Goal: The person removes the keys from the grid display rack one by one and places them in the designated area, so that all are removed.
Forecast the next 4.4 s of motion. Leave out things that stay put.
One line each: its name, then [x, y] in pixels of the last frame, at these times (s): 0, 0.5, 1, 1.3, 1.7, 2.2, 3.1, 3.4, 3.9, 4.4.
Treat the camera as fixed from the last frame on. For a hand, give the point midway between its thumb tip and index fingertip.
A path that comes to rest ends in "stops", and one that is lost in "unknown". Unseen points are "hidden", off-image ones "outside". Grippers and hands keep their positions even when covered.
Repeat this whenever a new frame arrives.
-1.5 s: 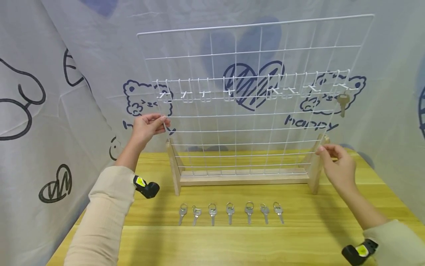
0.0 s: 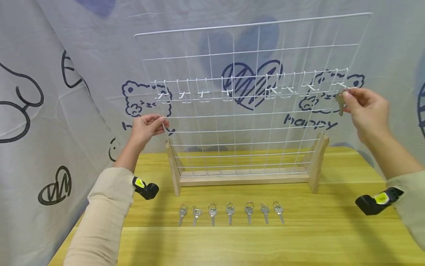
silver key with ring: [341, 100] [342, 101] [349, 101] [357, 102] [352, 111] [330, 147] [301, 194] [295, 207] [296, 212] [295, 211]
right hand: [335, 95] [337, 95] [346, 94] [353, 94] [348, 103] [326, 138] [296, 186] [292, 197] [293, 203] [292, 203]

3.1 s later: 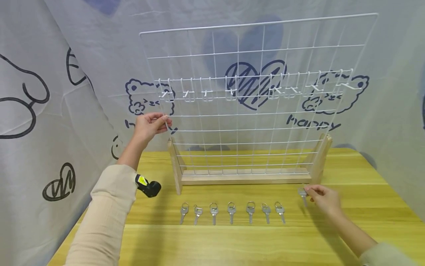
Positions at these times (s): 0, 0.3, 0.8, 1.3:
silver key with ring: [303, 195] [297, 208] [297, 212] [296, 212]
right hand: [298, 187] [294, 198] [295, 204] [294, 203]

